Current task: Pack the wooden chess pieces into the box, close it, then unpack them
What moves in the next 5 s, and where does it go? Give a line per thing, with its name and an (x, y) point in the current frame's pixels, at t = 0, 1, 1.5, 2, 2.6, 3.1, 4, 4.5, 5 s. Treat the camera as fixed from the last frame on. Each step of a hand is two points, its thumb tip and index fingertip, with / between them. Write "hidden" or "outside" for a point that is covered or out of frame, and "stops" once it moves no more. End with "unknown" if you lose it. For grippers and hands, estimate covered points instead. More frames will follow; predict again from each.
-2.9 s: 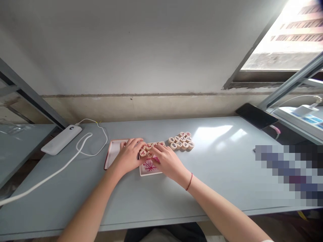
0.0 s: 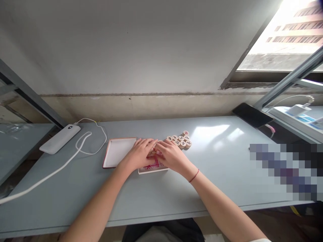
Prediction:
wooden chess pieces, red character: (186, 134) (160, 144) (159, 153) (161, 152) (160, 147) stops
wooden chess pieces, black character: hidden hidden hidden (170, 140) (173, 137) (164, 137) (142, 162) (142, 159) (142, 159)
left hand: (154, 158)/(159, 142) (162, 151)/(163, 139) (162, 154)/(161, 156) (157, 157)/(157, 147) (160, 155)/(158, 141) (155, 152)/(153, 136) (143, 165)/(143, 164) (138, 152)/(138, 146) (139, 152)/(140, 147)
right hand: (158, 153)/(157, 153) (160, 146)/(160, 143) (170, 140)/(170, 137) (162, 156)/(161, 155) (169, 138)/(168, 135) (163, 139)/(162, 137) (158, 153)/(154, 150) (146, 164)/(142, 163) (148, 162)/(144, 162)

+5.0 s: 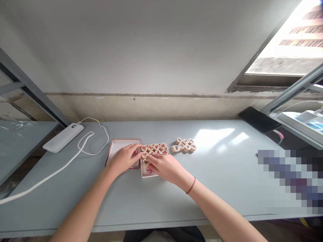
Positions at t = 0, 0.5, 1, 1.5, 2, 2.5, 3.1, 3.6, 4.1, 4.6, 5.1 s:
chess box base: (154, 161) (154, 161) (157, 155) stops
wooden chess pieces, black character: (145, 161) hidden hidden hidden (148, 155) (148, 155) (148, 155) (148, 155) (148, 155) (148, 155) hidden
wooden chess pieces, black character: (179, 141) (177, 139) (170, 140) (157, 150) (155, 156) (154, 155) (155, 153) (155, 153) (155, 153) (155, 153) hidden
wooden chess pieces, black character: hidden hidden hidden hidden (187, 141) (187, 141) (187, 139) (187, 138) (187, 137) (187, 137) (161, 147)
left hand: (142, 154)/(143, 148) (162, 180)/(160, 176) (159, 167)/(160, 167) (156, 155)/(159, 149) (152, 157)/(149, 156) (147, 157)/(146, 157) (152, 156)/(152, 152) (153, 156)/(153, 152) (153, 157)/(154, 153) (153, 156)/(154, 150) (162, 157)/(161, 140)
right hand: (151, 164)/(148, 165) (176, 139)/(176, 137) (169, 141)/(168, 138) (161, 149)/(160, 147) (160, 157)/(155, 154) (155, 156)/(154, 156) (185, 140)/(182, 141) (183, 140)/(183, 139) (183, 138)/(182, 137) (184, 140)/(183, 137) (165, 145)/(162, 142)

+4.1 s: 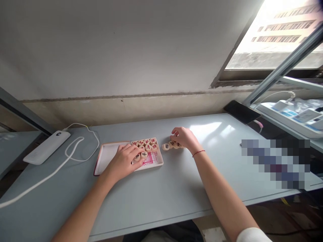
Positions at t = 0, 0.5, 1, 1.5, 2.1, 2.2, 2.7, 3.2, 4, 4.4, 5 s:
wooden chess pieces, black character: (176, 135) (176, 135) (148, 147) (151, 155) (151, 154) stops
wooden chess pieces, black character: (180, 139) (180, 139) (180, 139) (180, 139) (180, 139) (180, 139) (181, 136) (180, 132) (156, 153) stops
left hand: (143, 158)/(144, 154) (142, 157)/(143, 151) (151, 157)/(149, 140) (151, 158)/(152, 159) (143, 155)/(143, 150) (143, 155)/(144, 150) (151, 164)/(152, 159) (149, 156)/(152, 152) (156, 156)/(156, 158) (147, 150)/(149, 149) (145, 148)/(147, 145)
right hand: (172, 136)/(172, 135) (173, 138)/(173, 135) (153, 145)/(151, 142) (159, 142)/(159, 139) (153, 155)/(151, 156) (153, 156)/(151, 156) (177, 133)/(180, 136) (176, 131)/(178, 133) (161, 141)/(160, 139) (159, 156)/(158, 156) (158, 155)/(159, 157)

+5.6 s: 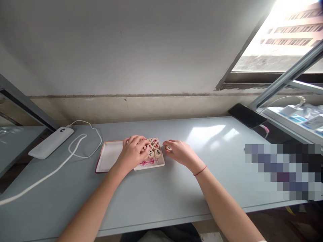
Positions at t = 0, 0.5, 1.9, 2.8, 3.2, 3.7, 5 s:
wooden chess pieces, black character: (168, 148) (153, 147) hidden hidden hidden hidden hidden
wooden chess pieces, black character: hidden hidden hidden (148, 154) (149, 160) (145, 164) hidden
left hand: (147, 147)/(149, 145) (152, 150)/(155, 145) (144, 172)/(147, 163) (150, 157)/(153, 151) (148, 165)/(148, 166) (147, 168)/(149, 162) (156, 155)/(158, 149)
right hand: (168, 149)/(164, 149) (156, 147)/(156, 145) (159, 149)/(159, 148) (153, 152)/(152, 152) (157, 155)/(153, 152) (157, 163)/(154, 162) (170, 145)/(168, 145)

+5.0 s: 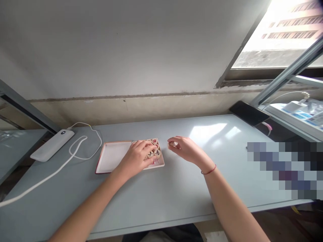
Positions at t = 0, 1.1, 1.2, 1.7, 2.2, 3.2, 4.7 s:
wooden chess pieces, black character: (174, 144) (157, 157) (157, 157) (153, 159) (154, 159) (152, 163) hidden
wooden chess pieces, black character: (183, 145) (183, 145) (183, 145) (183, 145) (183, 145) (183, 145) (157, 154)
left hand: (155, 156)/(157, 150) (153, 166)/(156, 166) (153, 165)/(157, 166) (150, 161)/(154, 161) (150, 164)/(154, 164) (146, 163)/(149, 167) (158, 157)/(159, 146)
right hand: (170, 146)/(167, 146) (159, 154)/(159, 154) (159, 155)/(159, 155) (159, 160)/(157, 161) (162, 157)/(158, 158) (162, 163)/(156, 163) (159, 158)/(155, 157)

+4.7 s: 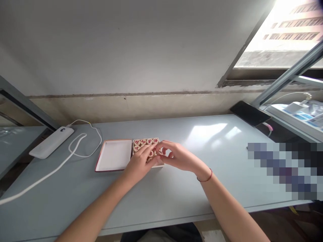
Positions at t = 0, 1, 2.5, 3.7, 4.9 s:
chess box lid: (114, 155) (114, 155) (116, 155) (140, 141) (149, 145)
wooden chess pieces, black character: (158, 152) (160, 161) (157, 161) (159, 162) hidden
left hand: (159, 155)/(160, 144) (159, 160)/(162, 162) (116, 142)/(116, 144) (118, 131)/(121, 138) (136, 144)/(135, 138)
right hand: (160, 156)/(156, 156) (168, 144)/(164, 145) (157, 161)/(157, 165) (160, 143)/(161, 125) (160, 146)/(159, 138)

